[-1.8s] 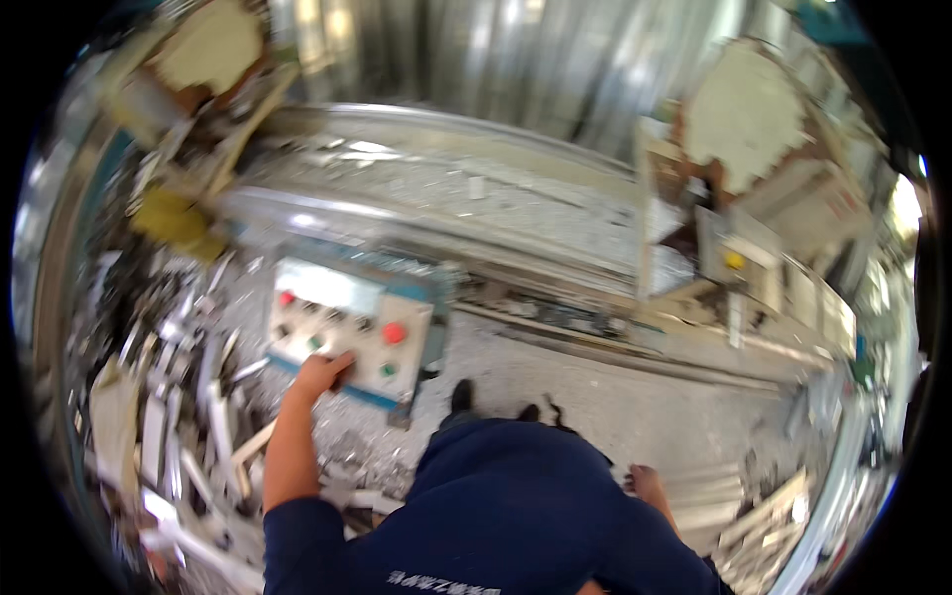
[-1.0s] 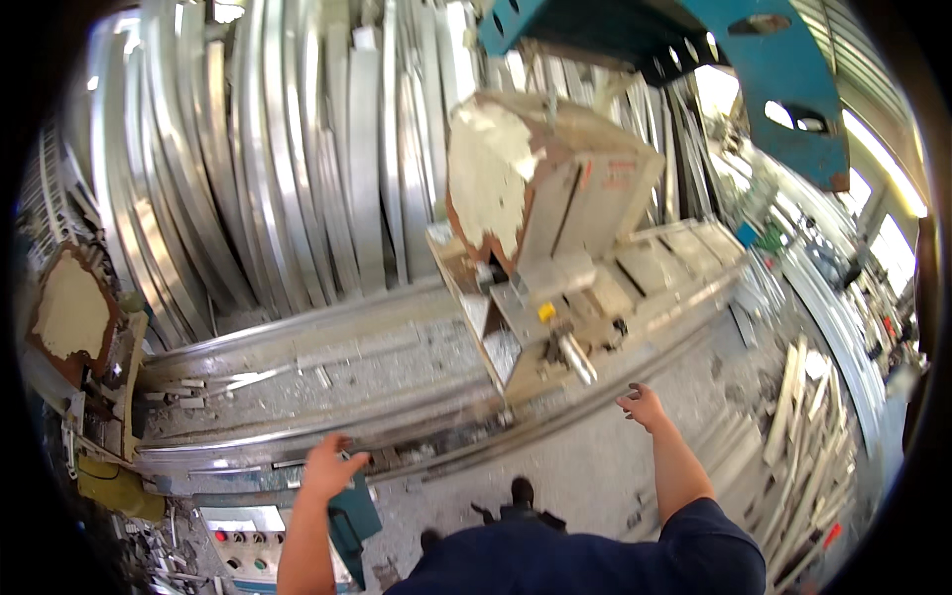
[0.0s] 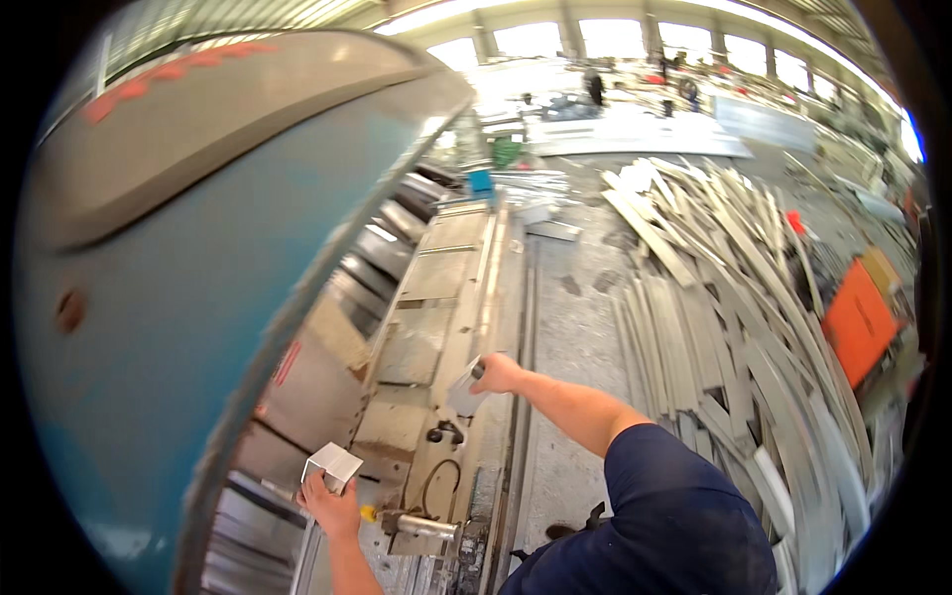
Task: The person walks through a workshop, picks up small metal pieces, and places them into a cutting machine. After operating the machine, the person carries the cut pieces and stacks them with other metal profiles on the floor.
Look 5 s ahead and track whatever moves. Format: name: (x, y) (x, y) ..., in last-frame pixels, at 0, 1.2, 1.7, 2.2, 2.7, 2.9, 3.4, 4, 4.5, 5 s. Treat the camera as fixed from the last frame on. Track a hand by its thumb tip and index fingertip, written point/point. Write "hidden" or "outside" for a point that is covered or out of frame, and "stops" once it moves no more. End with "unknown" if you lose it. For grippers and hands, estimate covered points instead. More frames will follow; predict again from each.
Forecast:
short aluminum tube piece: (333, 467) hidden (548, 246) (554, 206) (558, 178) (562, 164) (568, 162) (573, 146) (589, 117) (597, 115)
short aluminum tube piece: (467, 388) (700, 334) (695, 314) (650, 204) (660, 221) (655, 216) (653, 167) (650, 151) (649, 137) (663, 118)
left hand: (352, 485)/(323, 471) (536, 371)/(523, 376) (542, 254)/(530, 260) (549, 239)/(539, 247) (555, 187)/(546, 191) (558, 172)/(551, 174) (565, 170)/(556, 173) (571, 153)/(563, 154) (585, 120)/(581, 121) (595, 119)/(589, 119)
right hand: (473, 391)/(481, 376) (698, 333)/(709, 340) (696, 312)/(705, 321) (657, 212)/(666, 216) (662, 215)/(673, 219) (658, 212)/(667, 215) (656, 167)/(663, 170) (651, 148)/(655, 151) (653, 136)/(653, 139) (665, 118)/(665, 121)

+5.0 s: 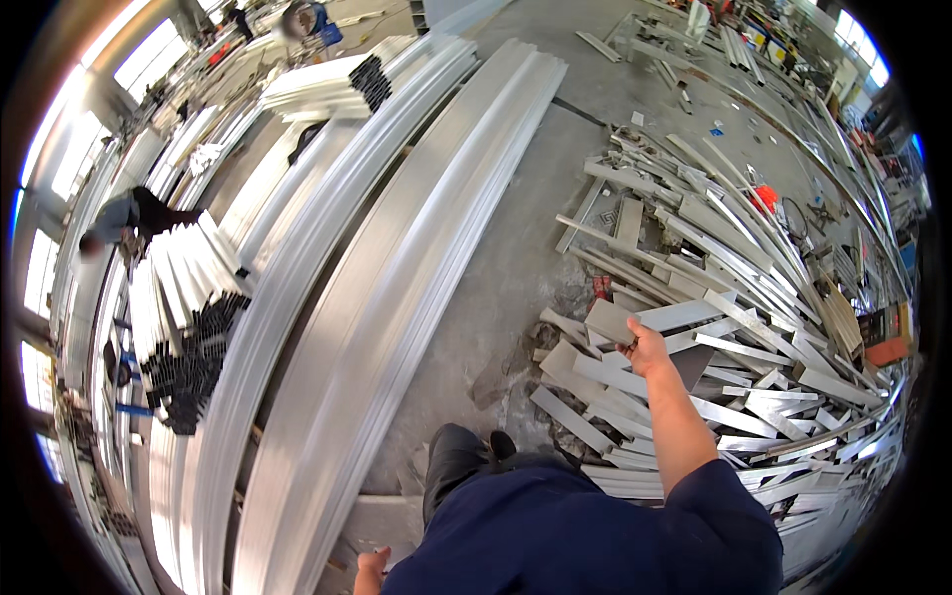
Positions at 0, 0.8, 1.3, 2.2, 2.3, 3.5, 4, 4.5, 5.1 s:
short aluminum tube piece: (396, 555) (388, 214) (422, 155) (518, 48) (517, 50) (537, 10) outside outside outside
short aluminum tube piece: (611, 321) (630, 228) (636, 144) (644, 99) (645, 93) (619, 15) outside outside outside
left hand: (390, 549)/(380, 560) (384, 205)/(371, 208) (421, 148)/(403, 153) (519, 43)/(505, 46) (520, 45)/(505, 49) (537, 7)/(530, 11) outside/(532, 1) outside outside
right hand: (630, 319)/(624, 322) (646, 226)/(644, 233) (645, 139)/(645, 148) (650, 93)/(655, 101) (651, 87)/(655, 94) (620, 13)/(625, 16) outside outside/(614, 1) outside

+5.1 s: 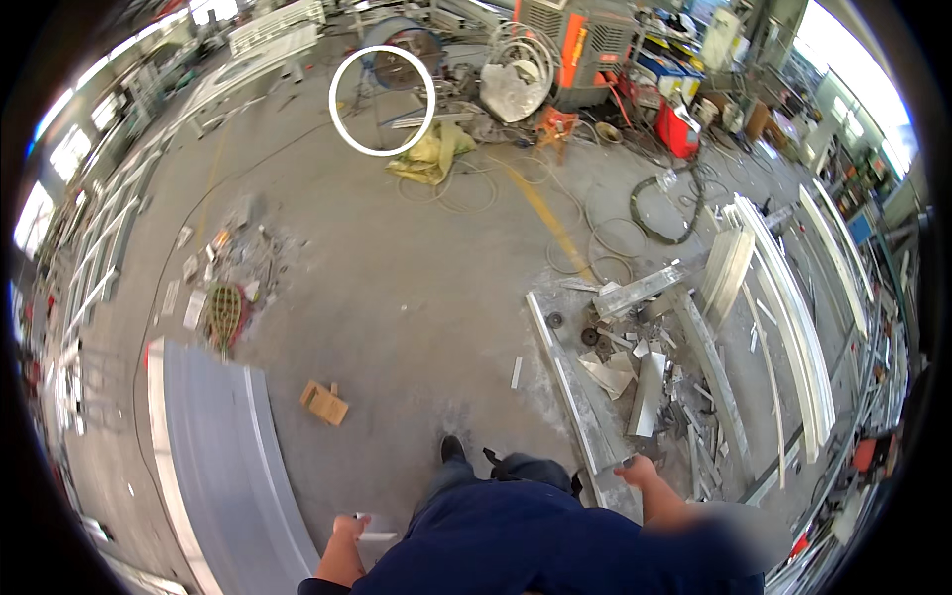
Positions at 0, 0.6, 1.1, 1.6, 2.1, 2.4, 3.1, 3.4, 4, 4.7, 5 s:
short aluminum tube piece: (376, 530) (361, 296) (466, 179) (527, 120) (610, 109) (648, 107) (697, 118) (725, 139) (756, 156) (784, 185) (799, 194)
short aluminum tube piece: (610, 472) (589, 316) (605, 270) (631, 223) (694, 183) (693, 176) (758, 188) (756, 180) (767, 168) (767, 189) (769, 193)
left hand: (370, 520)/(358, 526) (376, 291)/(361, 288) (450, 169)/(440, 169) (533, 108)/(527, 105) (595, 113)/(589, 110) (654, 102)/(649, 99) (705, 119)/(701, 115) (731, 136)/(728, 133) (761, 156)/(759, 155) (787, 185)/(787, 186) (800, 195)/(802, 196)
right hand: (618, 469)/(632, 463) (595, 307)/(608, 316) (612, 258)/(625, 273) (629, 219)/(632, 235) (695, 178)/(700, 192) (695, 181)/(697, 195) (759, 189)/(761, 202) (750, 185)/(749, 192) (758, 171)/(757, 177) (761, 191)/(757, 194) (764, 193)/(759, 197)

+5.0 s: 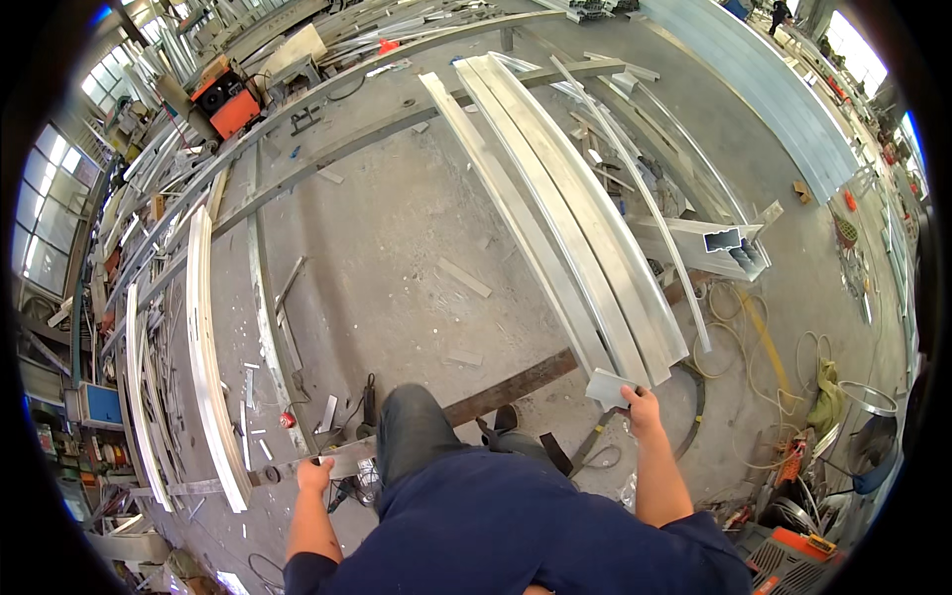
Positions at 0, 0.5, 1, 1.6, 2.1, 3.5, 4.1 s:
short aluminum tube piece: (339, 466) (375, 293) (452, 209) (444, 154) (499, 122) (512, 132) (512, 132)
short aluminum tube piece: (610, 390) (598, 367) (476, 173) (553, 179) (554, 206) (514, 132) (514, 132)
long aluminum profile: (555, 213) (555, 213) (555, 213) (555, 213) (555, 213) (555, 213) (467, 150)
long aluminum profile: (582, 208) (582, 208) (582, 208) (582, 208) (582, 208) (582, 208) (490, 146)
long aluminum profile: (608, 201) (608, 201) (608, 201) (608, 201) (608, 201) (608, 201) (515, 135)
left hand: (331, 463)/(316, 463) (368, 290)/(352, 286) (446, 198)/(450, 212) (437, 153)/(433, 160) (490, 118)/(485, 128) (456, 94)/(448, 91) (460, 67)/(453, 75)
right hand: (624, 387)/(622, 386) (611, 375)/(609, 378) (506, 190)/(504, 197) (561, 194)/(561, 203) (556, 212)/(553, 225) (531, 116)/(537, 129) (521, 116)/(528, 125)

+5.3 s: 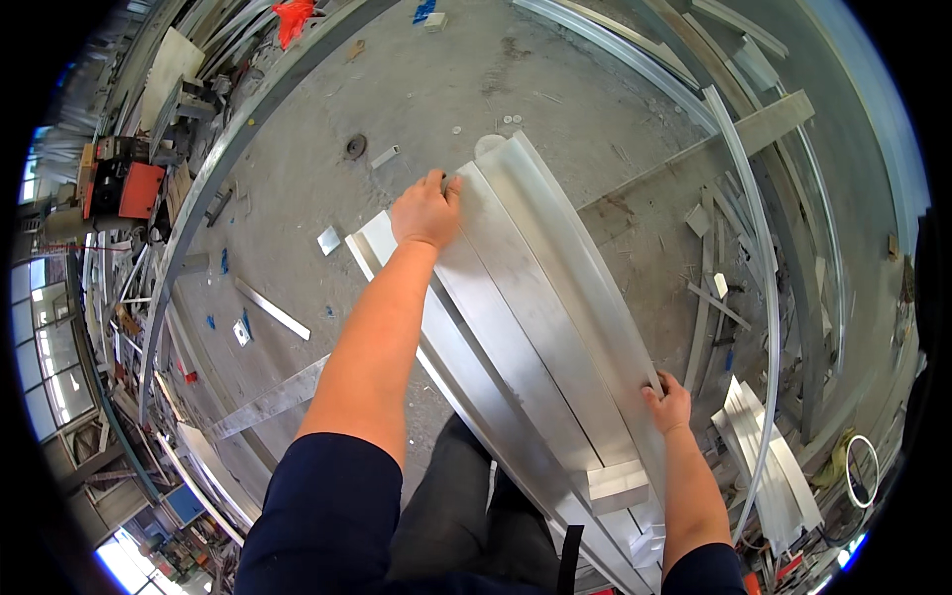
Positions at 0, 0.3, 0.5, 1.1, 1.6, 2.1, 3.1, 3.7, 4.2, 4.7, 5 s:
short aluminum tube piece: (616, 477) (616, 477) (616, 477) (616, 477) (616, 477) (616, 477) (492, 472) (377, 363) (385, 341) (421, 334) (416, 329)
long aluminum profile: (473, 394) (473, 394) (473, 394) (479, 384) (502, 391) (496, 392) stops
long aluminum profile: (564, 329) (572, 337) (562, 337) (567, 362) stops
long aluminum profile: (610, 305) (613, 307) (613, 295) (617, 342) stops
left hand: (456, 180)/(442, 186) (465, 183)/(450, 189) (469, 190)/(450, 185) (390, 217)/(397, 230) (413, 235)/(418, 234) (377, 284)/(355, 269) (446, 476)/(451, 442) (349, 362)/(352, 363) (356, 344)/(360, 347) (420, 321)/(427, 323) (414, 328)/(419, 326)
right hand: (645, 390)/(659, 374) (651, 391)/(674, 363) (609, 358)/(643, 320) (537, 332)/(585, 301) (536, 336)/(582, 303) (520, 327)/(567, 295) (523, 492)/(527, 488) (440, 391)/(438, 381) (488, 409)/(489, 391) stops

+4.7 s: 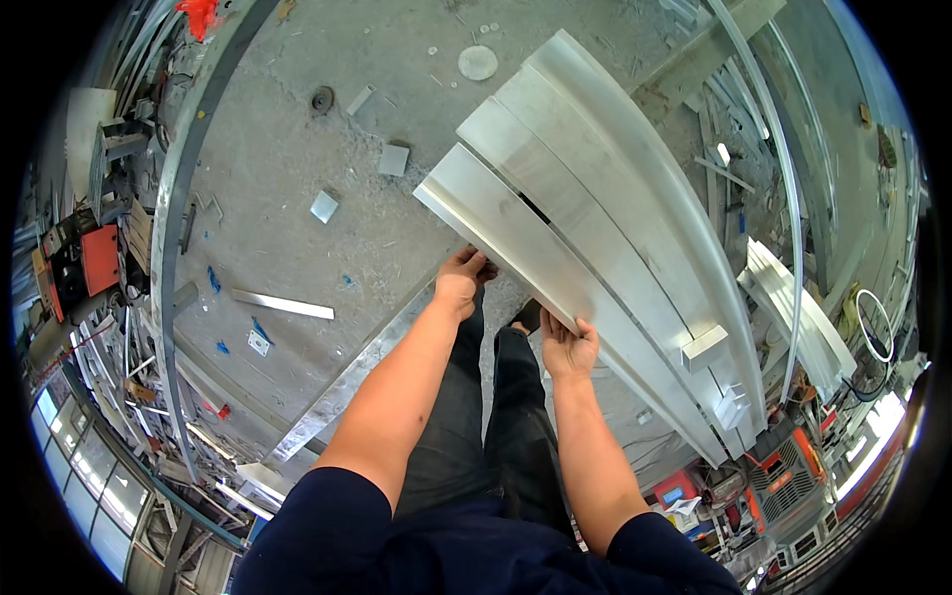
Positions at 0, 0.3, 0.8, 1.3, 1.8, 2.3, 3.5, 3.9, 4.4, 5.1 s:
short aluminum tube piece: (482, 263) (477, 260) hidden hidden hidden hidden hidden hidden hidden (511, 287)
short aluminum tube piece: (705, 345) (705, 345) (705, 345) (687, 339) (757, 252) (671, 100) (636, 119) (636, 119) hidden hidden
long aluminum profile: (573, 295) (574, 296) (600, 331) stops
long aluminum profile: (675, 199) (675, 199) (675, 199) (675, 199) (663, 223) (647, 201) (621, 208) (677, 230) stops
left hand: (481, 250)/(487, 250) (479, 259)/(479, 256) (404, 233)/(388, 225) (404, 182)/(382, 171) (547, 41)/(506, 44) (571, 35)/(531, 45) (427, 112)/(396, 107) (368, 229)/(360, 225) (373, 372)/(360, 370) (402, 391)/(383, 373)
right hand: (582, 321)/(573, 302) (579, 318)/(570, 302) (669, 351)/(673, 341) (695, 344)/(707, 338) (770, 255)/(763, 249) (679, 90)/(675, 91) (675, 210)/(697, 178) (785, 272)/(783, 267) unknown

